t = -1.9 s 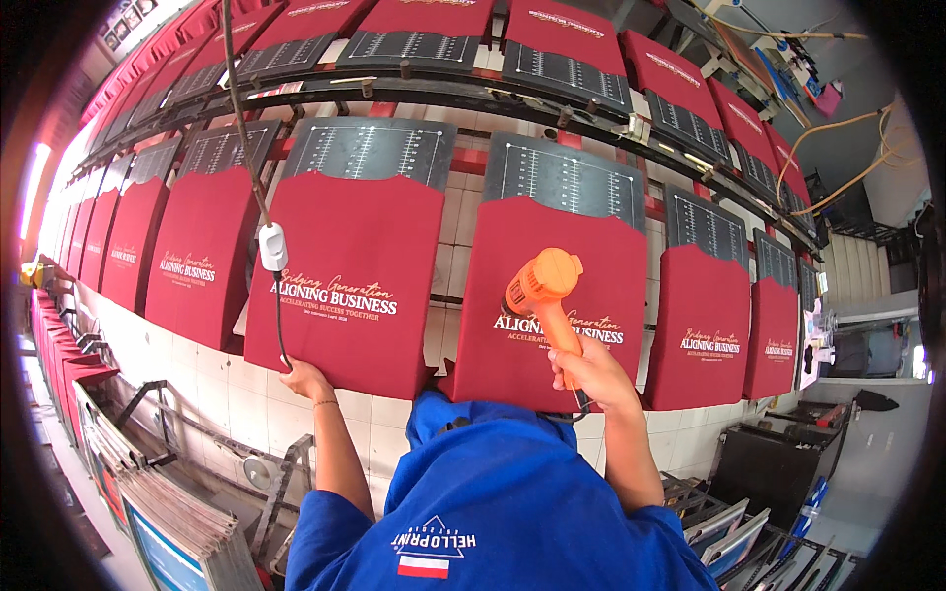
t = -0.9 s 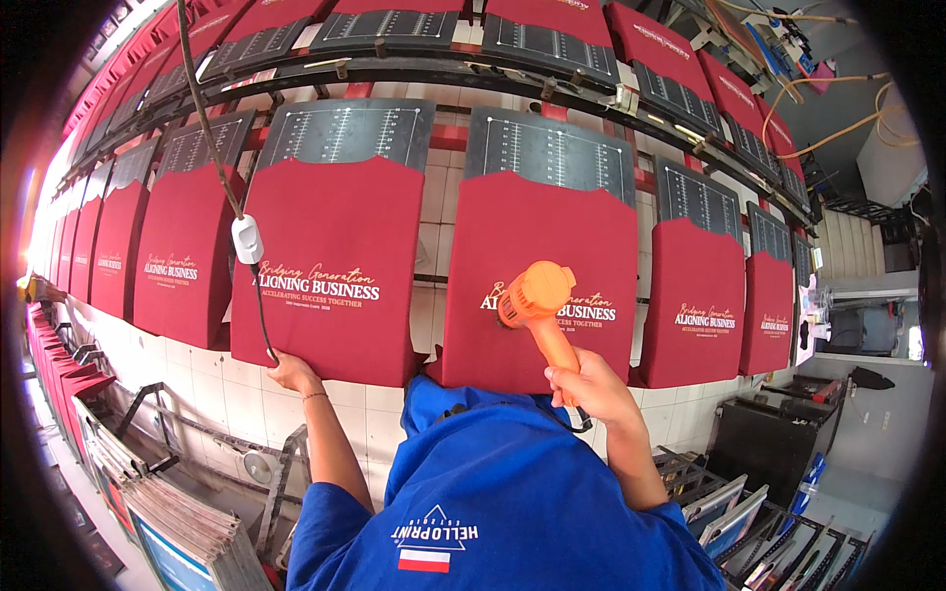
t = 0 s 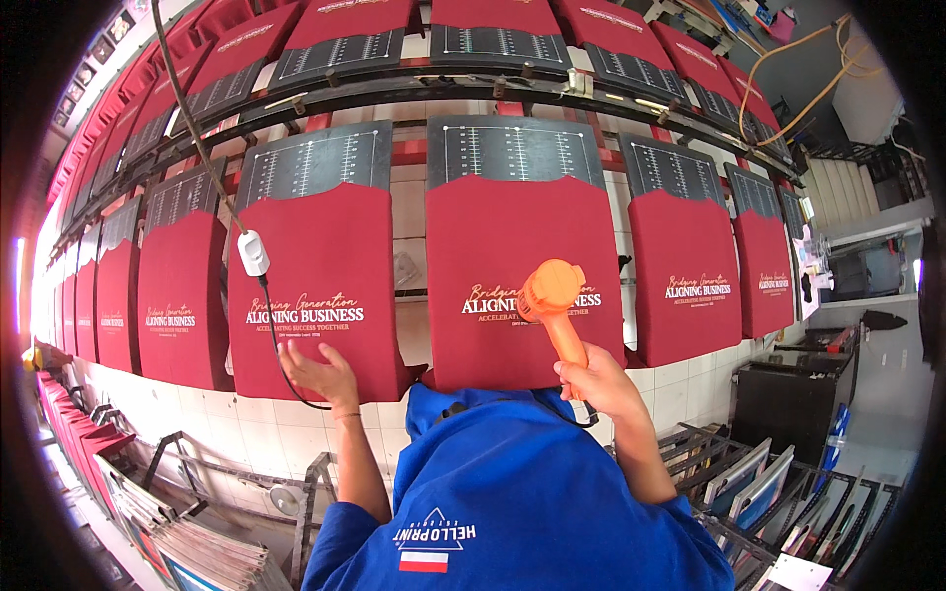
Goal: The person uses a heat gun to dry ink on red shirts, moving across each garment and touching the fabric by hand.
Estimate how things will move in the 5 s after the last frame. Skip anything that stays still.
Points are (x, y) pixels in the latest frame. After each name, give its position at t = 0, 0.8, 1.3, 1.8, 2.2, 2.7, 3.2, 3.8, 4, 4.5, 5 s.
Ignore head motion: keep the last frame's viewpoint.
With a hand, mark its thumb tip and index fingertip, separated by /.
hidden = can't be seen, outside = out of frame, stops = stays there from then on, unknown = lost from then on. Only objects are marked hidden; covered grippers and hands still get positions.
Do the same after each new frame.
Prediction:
orange heat gun: (553, 301) (587, 304) (608, 303) (633, 305) (633, 309) (607, 320) (449, 326) (341, 287) (343, 293) (340, 302) (332, 299)
power cord with white socket: (253, 254) (253, 254) (253, 254) (253, 254) (253, 254) (253, 254) (209, 286) (127, 329) (137, 279) (132, 281) (119, 259)
left hand: (321, 346)/(290, 341) (508, 322)/(495, 284) (503, 279)/(484, 248) (498, 338)/(483, 301) (499, 320)/(479, 287) (461, 363)/(441, 332) (236, 354)/(223, 350) (138, 375)/(151, 371) (139, 348)/(155, 350) (127, 342)/(145, 348) (130, 341)/(145, 355)
right hand: (558, 365)/(560, 366) (584, 365)/(583, 364) (599, 360)/(599, 362) (617, 358)/(615, 362) (614, 360)/(610, 362) (595, 375)/(590, 374) (457, 391)/(457, 391) (327, 348)/(336, 354) (329, 353)/(338, 358) (324, 358)/(331, 364) (317, 356)/(324, 362)

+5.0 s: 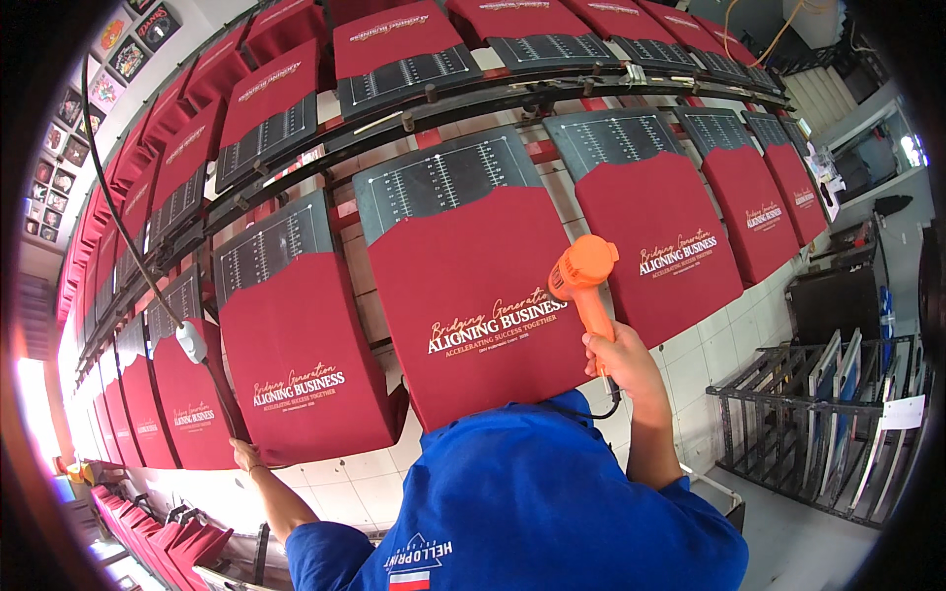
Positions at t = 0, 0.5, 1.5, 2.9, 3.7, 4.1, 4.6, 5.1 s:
orange heat gun: (584, 278) (566, 279) (533, 292) (480, 296) (454, 312) (440, 311) (423, 324) (445, 341)
power cord with white socket: (191, 341) (220, 338) (229, 308) stops
left hand: (226, 433)/(250, 444) (230, 426)/(254, 441) (455, 573)/(421, 534) outside (301, 447)/(288, 444) (308, 437)/(295, 438) stops
right hand: (585, 336)/(586, 342) (574, 337)/(575, 340) (554, 349)/(556, 352) (511, 359)/(515, 360) (483, 364)/(489, 367) (462, 371)/(470, 372) (449, 379)/(459, 379) (467, 403)/(474, 401)

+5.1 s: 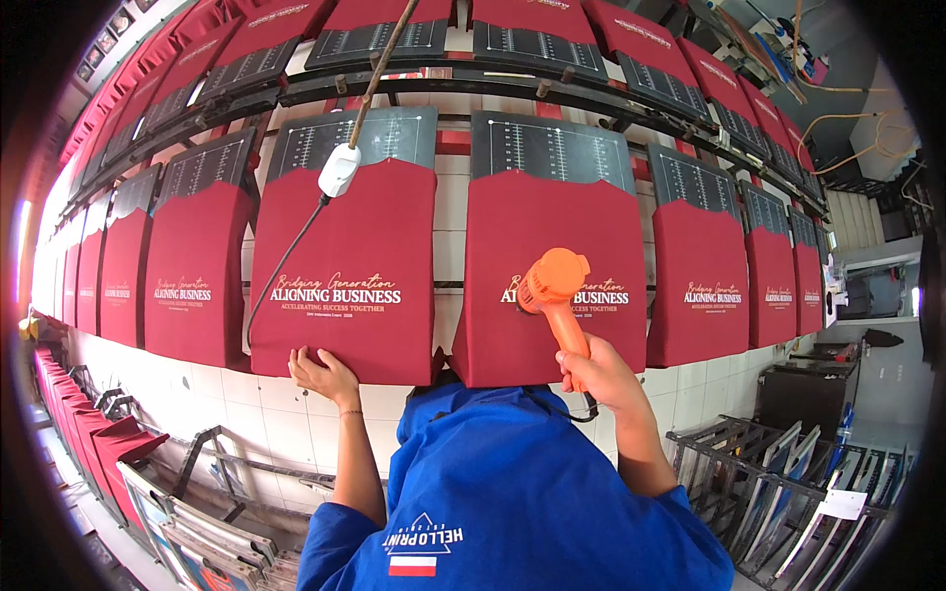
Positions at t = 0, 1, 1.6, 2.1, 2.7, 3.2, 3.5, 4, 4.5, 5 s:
orange heat gun: (554, 291) (583, 296) (610, 299) (639, 300) (663, 307) (603, 302) (456, 289) (386, 269) (377, 271) (361, 267)
power cord with white socket: (340, 170) (340, 170) (340, 170) (340, 170) (340, 170) (340, 170) (338, 163) (203, 305) (98, 271) (137, 259)
left hand: (320, 353)/(303, 349) (321, 350)/(301, 347) (421, 320)/(397, 291) (530, 295)/(515, 261) (534, 342)/(523, 306) (438, 319)/(424, 286) (268, 301)/(250, 291) (190, 360)/(192, 360) (142, 350)/(149, 358) (143, 339)/(153, 350)
right hand: (559, 355)/(559, 356) (586, 356)/(585, 357) (609, 354)/(606, 356) (630, 352)/(626, 356) (654, 353)/(647, 357) (595, 361)/(589, 362) (462, 353)/(461, 352) (374, 330)/(381, 333) (368, 334)/(375, 339) (352, 328)/(361, 332)

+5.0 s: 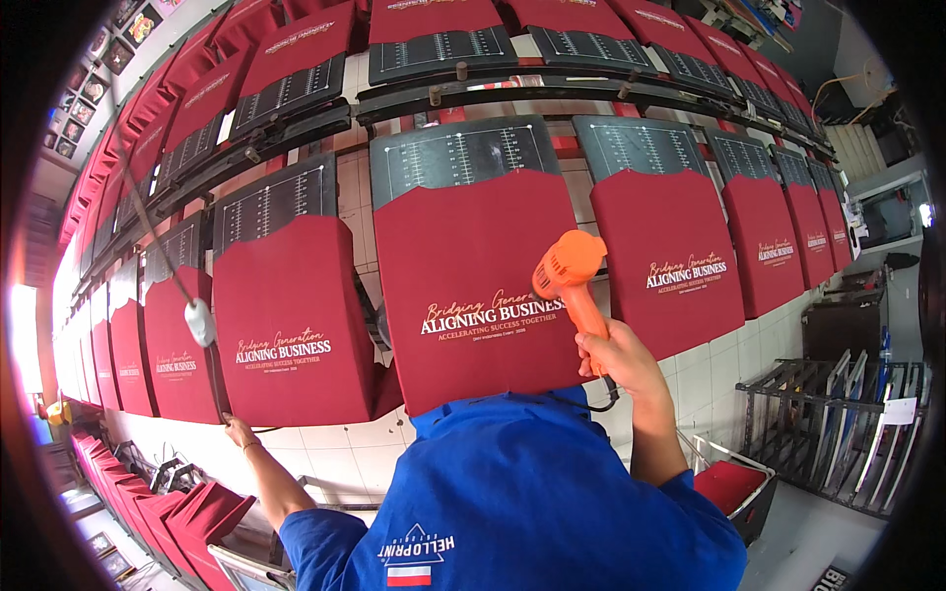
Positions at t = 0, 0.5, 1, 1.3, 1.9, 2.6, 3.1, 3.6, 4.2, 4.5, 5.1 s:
orange heat gun: (571, 276) (552, 282) (520, 289) (506, 289) (483, 294) (450, 298) (429, 304) (432, 289) (443, 326) (453, 325) (490, 318)
power cord with white socket: (200, 322) (205, 280) (240, 290) (224, 294) (218, 304) (202, 306) (205, 309) (208, 310) (205, 311) (213, 278) (213, 278)
left hand: (221, 409)/(233, 418) (226, 404)/(232, 417) (232, 391)/(230, 398) (229, 386)/(226, 385) (235, 389)/(228, 389) (237, 388)/(230, 391) (238, 389)/(230, 392) (238, 388)/(229, 391) (236, 386)/(226, 395) (237, 385)/(225, 395) (261, 381)/(239, 399)
right hand: (579, 336)/(579, 339) (561, 342)/(559, 344) (535, 347)/(537, 349) (524, 347)/(524, 350) (502, 354)/(505, 355) (473, 355)/(481, 358) (453, 363)/(460, 362) (449, 356)/(457, 354) (466, 388)/(473, 385) (474, 388)/(481, 385) (507, 379)/(514, 379)

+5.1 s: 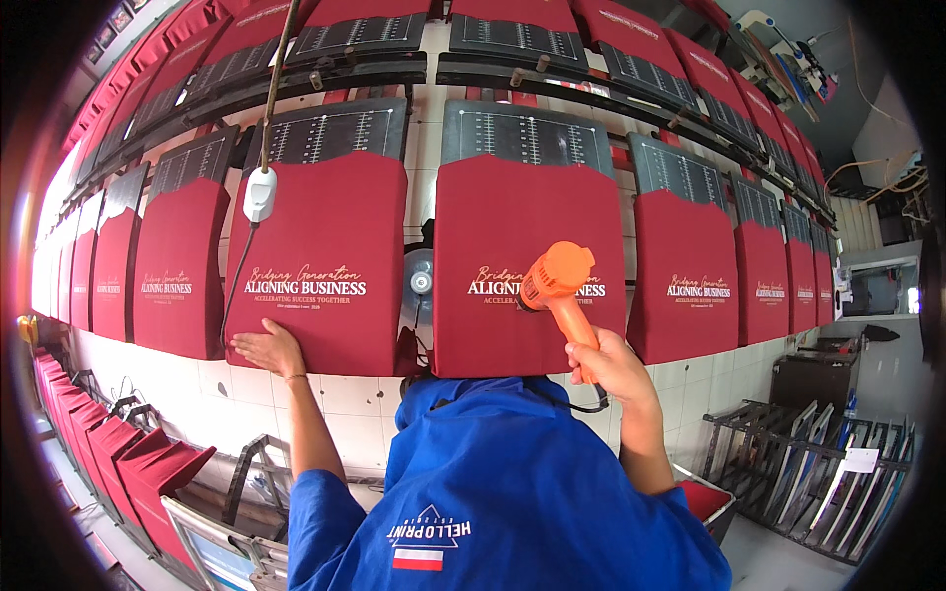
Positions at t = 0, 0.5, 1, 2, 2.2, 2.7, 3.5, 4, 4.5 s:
orange heat gun: (559, 285) (586, 288) (620, 292) (586, 296) (551, 294) (349, 271) (346, 266) (345, 267) (327, 257)
power cord with white socket: (260, 194) (260, 194) (260, 194) (260, 194) (260, 194) (274, 216) (81, 284) (108, 232) (104, 222)
left hand: (264, 319)/(234, 335) (447, 302)/(423, 270) (511, 302)/(491, 267) (467, 335)/(447, 297) (292, 300)/(260, 288) (219, 345)/(221, 352) (127, 334)/(129, 342) (140, 323)/(134, 324) (152, 323)/(140, 329)
right hand: (567, 344)/(568, 347) (589, 346)/(587, 348) (614, 346)/(612, 348) (599, 352)/(590, 353) (554, 356)/(547, 356) (345, 334)/(354, 334) (326, 322)/(335, 326) (321, 327)/(330, 323) (309, 318)/(317, 319)

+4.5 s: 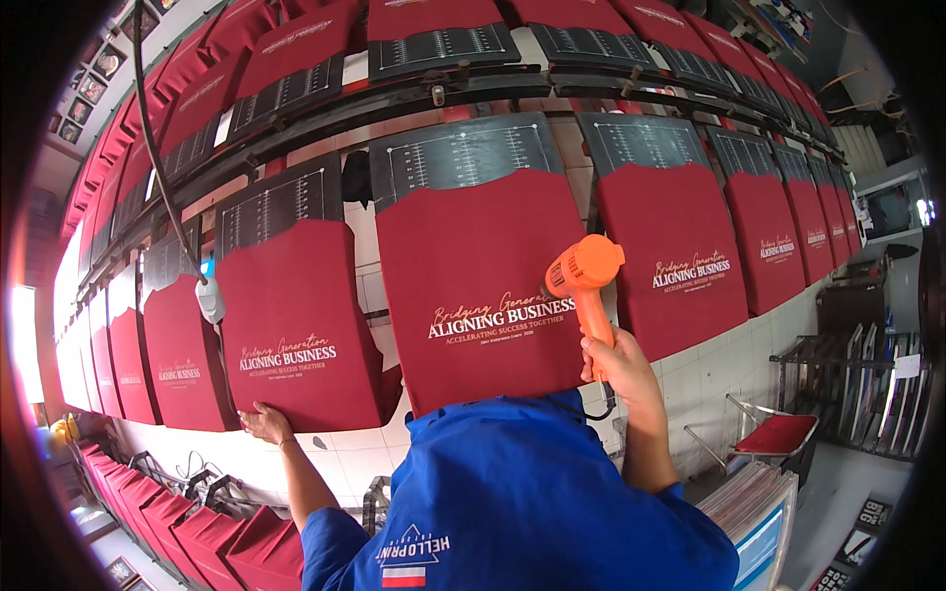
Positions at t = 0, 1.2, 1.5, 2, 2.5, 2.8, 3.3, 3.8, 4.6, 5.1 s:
orange heat gun: (584, 279) (533, 291) (528, 284) (508, 299) (490, 293) (475, 302) (464, 300) (440, 308) (450, 336) (468, 332)
right hand: (586, 341)/(581, 341) (550, 354)/(550, 353) (547, 345)/(549, 348) (523, 366)/(525, 366) (502, 359)/(506, 361) (493, 368)/(496, 369) (478, 363)/(485, 366) (458, 373)/(468, 375) (473, 397)/(482, 396) (485, 396)/(490, 395)

